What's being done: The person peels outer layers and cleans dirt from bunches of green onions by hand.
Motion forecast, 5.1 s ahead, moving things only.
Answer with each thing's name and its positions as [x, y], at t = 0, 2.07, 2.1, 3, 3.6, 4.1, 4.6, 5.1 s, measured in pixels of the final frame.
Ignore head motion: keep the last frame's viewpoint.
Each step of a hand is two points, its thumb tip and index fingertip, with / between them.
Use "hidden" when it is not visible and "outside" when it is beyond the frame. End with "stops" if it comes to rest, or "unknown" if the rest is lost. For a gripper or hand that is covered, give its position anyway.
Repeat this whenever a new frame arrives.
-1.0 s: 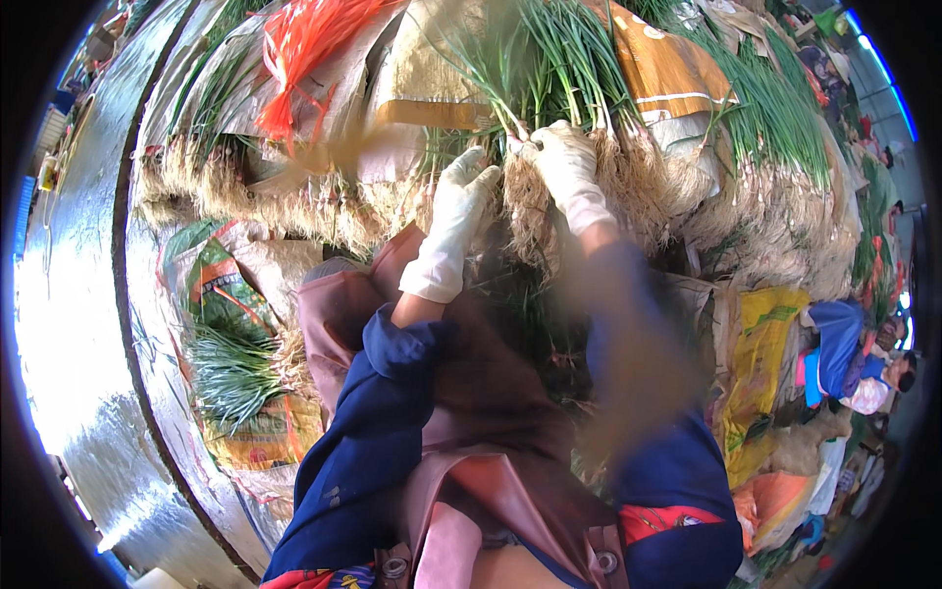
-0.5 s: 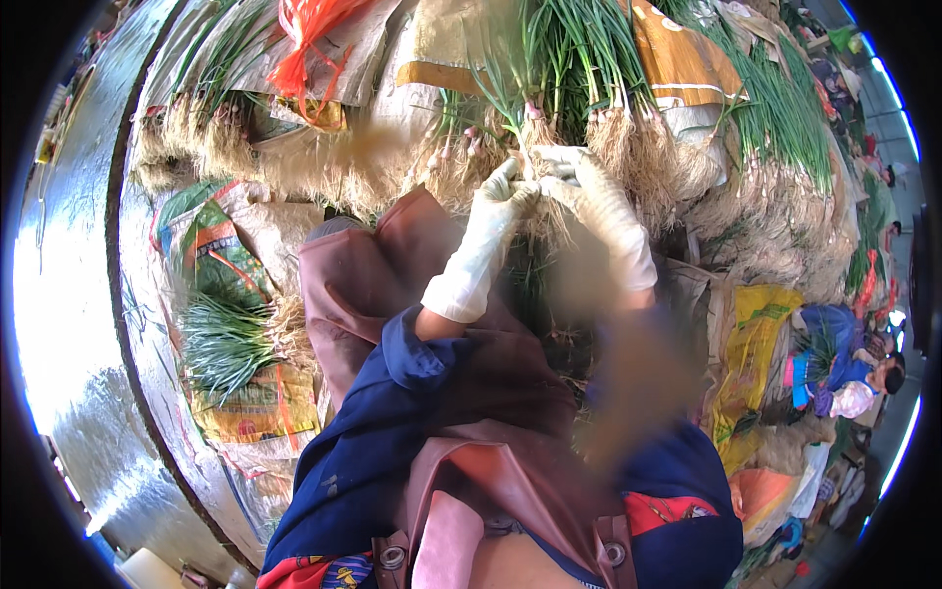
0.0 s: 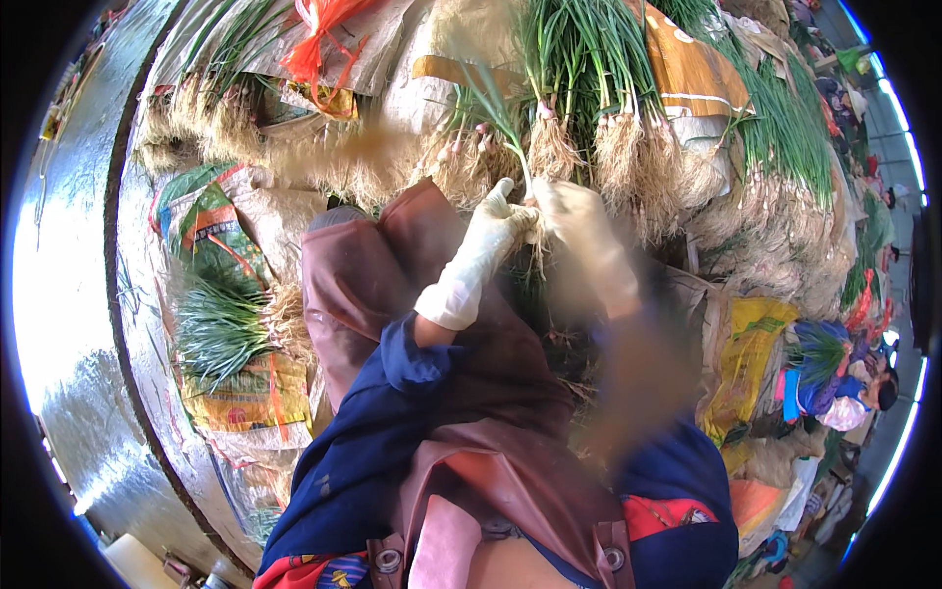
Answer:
bunch of green onions: [523, 162] [471, 166] [471, 168] [469, 154] [444, 152] [487, 168] [483, 173] [439, 160]
left hand: [531, 213]/[510, 178] [513, 171]/[521, 177] [515, 173]/[523, 179] [485, 161]/[517, 157] [483, 159]/[491, 154] [525, 197]/[517, 206] [500, 215]/[517, 216] [473, 163]/[475, 155]
right hand: [537, 194]/[541, 206] [512, 153]/[501, 148] [504, 151]/[499, 151] [582, 272]/[589, 253] [517, 147]/[525, 151] [507, 142]/[522, 152] [622, 182]/[624, 182] [508, 114]/[508, 127]

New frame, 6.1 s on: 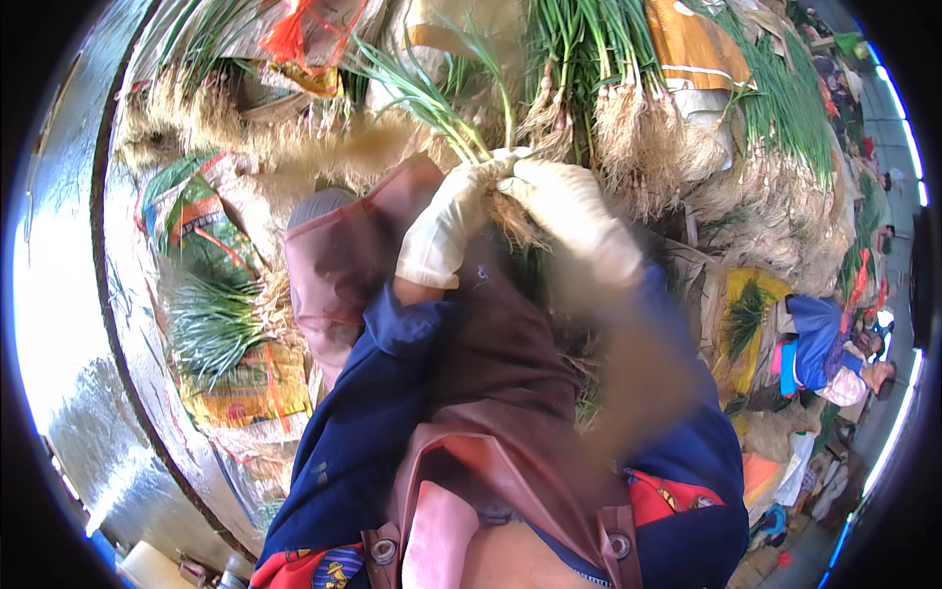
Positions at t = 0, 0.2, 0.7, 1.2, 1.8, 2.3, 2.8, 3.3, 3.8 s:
bunch of green onions: [474, 144] [440, 84] [463, 108] [458, 117] [494, 134] [501, 155] [465, 140] [474, 144] [474, 149]
left hand: [512, 158]/[528, 153] [484, 96]/[486, 87] [513, 123]/[508, 118] [499, 132]/[496, 122] [529, 160]/[530, 150] [524, 181]/[538, 181] [479, 158]/[495, 146] [525, 158]/[524, 145] [508, 173]/[514, 166]
right hand: [508, 182]/[523, 183] [551, 220]/[561, 214] [547, 79]/[552, 88] [529, 82]/[558, 97] [532, 138]/[541, 143] [555, 118]/[542, 122] [612, 256]/[621, 259] [554, 135]/[556, 139] [531, 143]/[507, 133]

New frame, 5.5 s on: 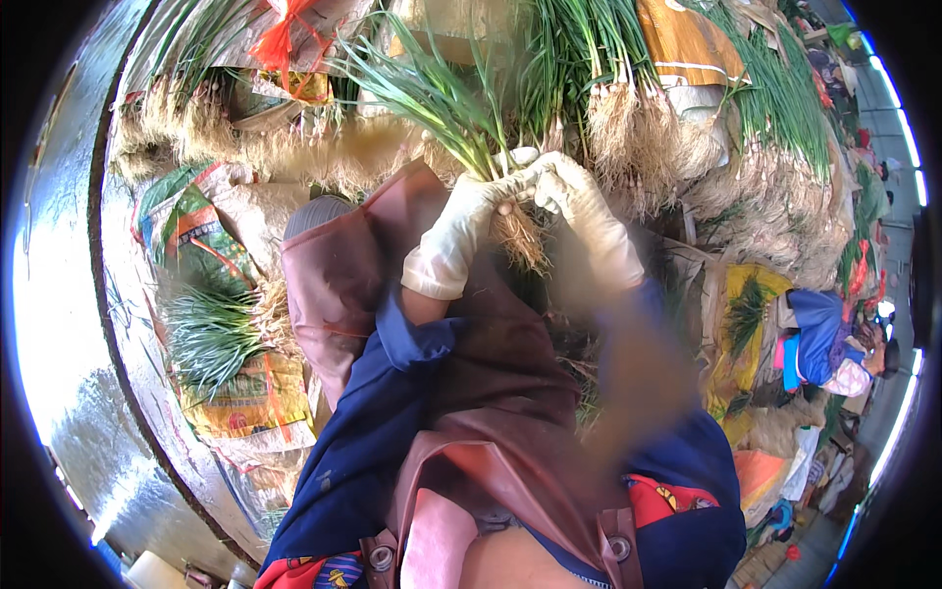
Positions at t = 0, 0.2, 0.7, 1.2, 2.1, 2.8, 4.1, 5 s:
bunch of green onions: [480, 153] [471, 152] [498, 139] [464, 147] [478, 159] [487, 161] [492, 155] [473, 155]
left hand: [530, 170]/[532, 157] [525, 168]/[527, 153] [544, 182]/[541, 160] [514, 166]/[519, 151] [520, 180]/[521, 180] [520, 181]/[525, 170] [527, 173]/[532, 172] [514, 170]/[518, 164]
right hand: [545, 160]/[527, 171] [566, 209]/[558, 220] [525, 175]/[531, 163] [574, 142]/[587, 163] [516, 160]/[529, 165] [536, 135]/[528, 147] [528, 131]/[516, 140] [539, 178]/[552, 181]

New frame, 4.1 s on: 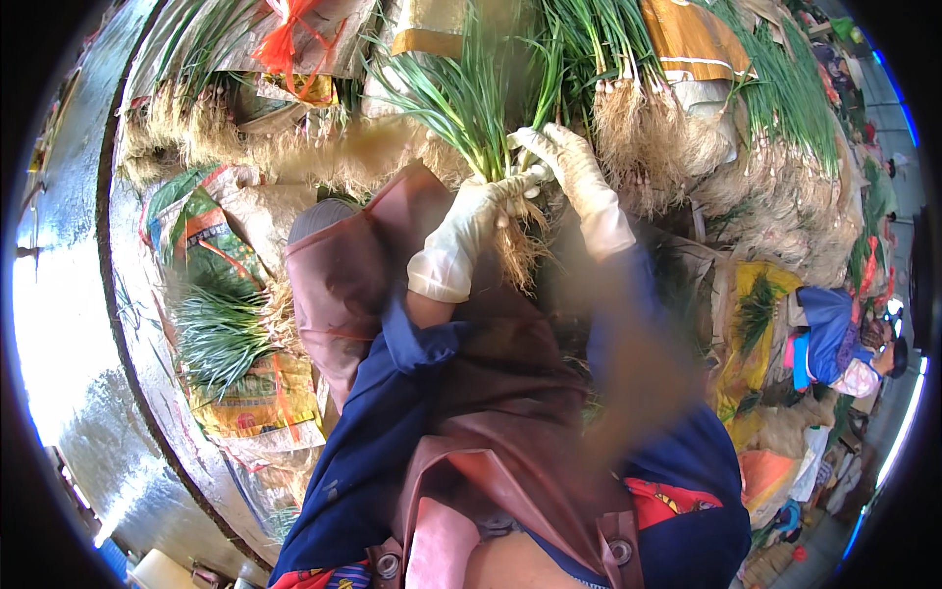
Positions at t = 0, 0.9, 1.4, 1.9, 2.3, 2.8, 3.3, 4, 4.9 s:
left hand: [528, 174]/[534, 173] [516, 170]/[520, 165] [512, 176]/[517, 174] [509, 184]/[520, 169] [511, 192]/[521, 175] [512, 188]/[533, 188] [524, 183]/[545, 173] [537, 193]/[544, 182] [521, 186]/[534, 183]
right hand: [528, 131]/[517, 140] [542, 178]/[555, 180] [516, 152]/[507, 162] [531, 123]/[528, 131] [574, 188]/[584, 154] [527, 198]/[521, 198] [706, 250]/[693, 258] [499, 106]/[515, 112] [634, 151]/[630, 156]

